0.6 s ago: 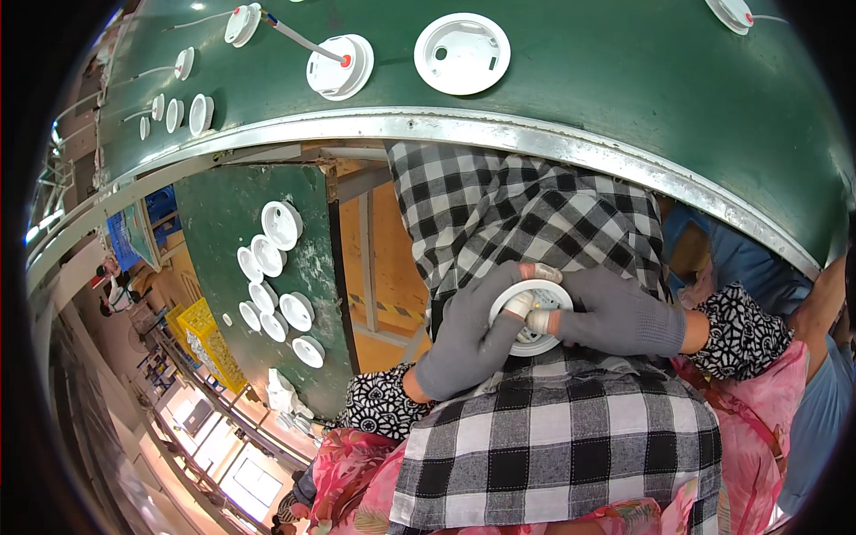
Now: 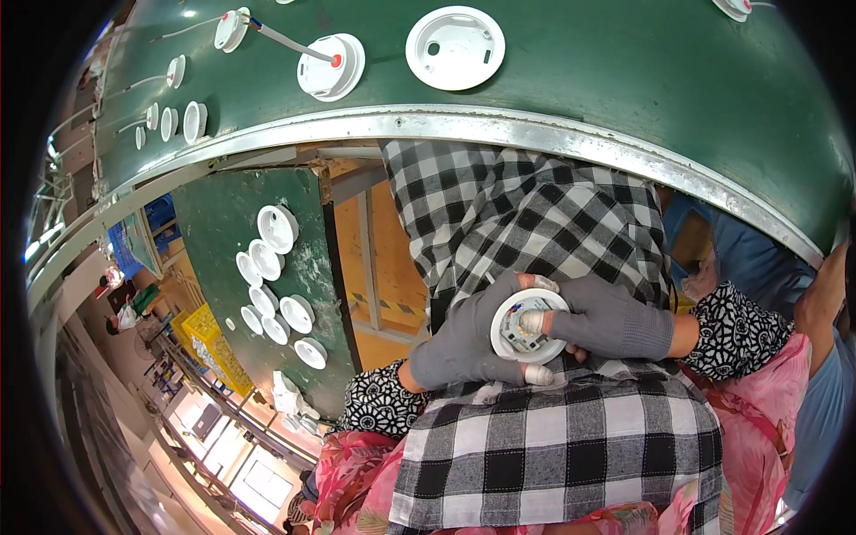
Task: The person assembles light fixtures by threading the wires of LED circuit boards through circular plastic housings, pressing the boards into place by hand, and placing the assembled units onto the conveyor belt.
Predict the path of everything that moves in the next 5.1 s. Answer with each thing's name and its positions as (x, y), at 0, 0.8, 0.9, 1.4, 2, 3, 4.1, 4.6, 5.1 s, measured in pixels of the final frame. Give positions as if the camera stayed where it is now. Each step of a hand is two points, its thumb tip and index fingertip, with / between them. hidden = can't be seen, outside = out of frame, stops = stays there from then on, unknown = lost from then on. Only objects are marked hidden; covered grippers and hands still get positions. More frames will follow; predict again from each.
white round light fixture with LED board and wire: (530, 326) (536, 325) (538, 325) (538, 323) (540, 320) (531, 313) (527, 306) outside hidden
white round light fixture with red grommet and wire: (330, 67) (330, 67) (330, 67) (330, 67) (330, 67) (330, 67) (330, 67) (330, 67) (402, 14)
left hand: (545, 380)/(544, 283) (553, 379)/(541, 279) (557, 374)/(542, 276) (553, 376)/(546, 279) (554, 375)/(543, 271) (555, 358)/(521, 268) (554, 353)/(529, 258) (509, 203)/(436, 143) (436, 24)/outside
right hand: (531, 321)/(548, 334) (525, 321)/(536, 313) (525, 320)/(536, 311) (539, 310)/(537, 307) (534, 325)/(536, 319) (528, 303)/(514, 284) (540, 308)/(522, 283) (659, 12)/outside (566, 101)/outside

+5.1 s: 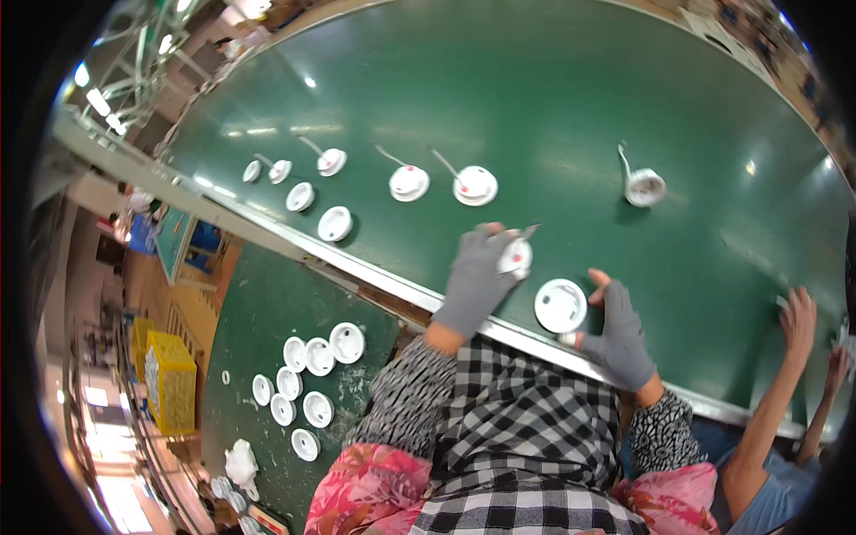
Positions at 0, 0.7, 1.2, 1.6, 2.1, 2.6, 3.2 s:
white round light fixture with LED board and wire: (645, 187) (641, 187) (694, 247) (701, 248) (715, 240) (697, 251) (670, 282)
white round light fixture with red grommet and wire: (512, 257) (601, 214) stops
left hand: (525, 269)/(520, 229) (588, 321)/(570, 256) (593, 321)/(577, 264) (587, 323)/(569, 269) (604, 322)/(588, 268) (594, 324)/(581, 274) (598, 329)/(581, 263)
right hand: (576, 335)/(601, 273) (641, 197)/(649, 164) (705, 251)/(707, 239) (704, 258)/(707, 244) (729, 250)/(732, 241) (701, 273)/(700, 253) (678, 297)/(675, 272)

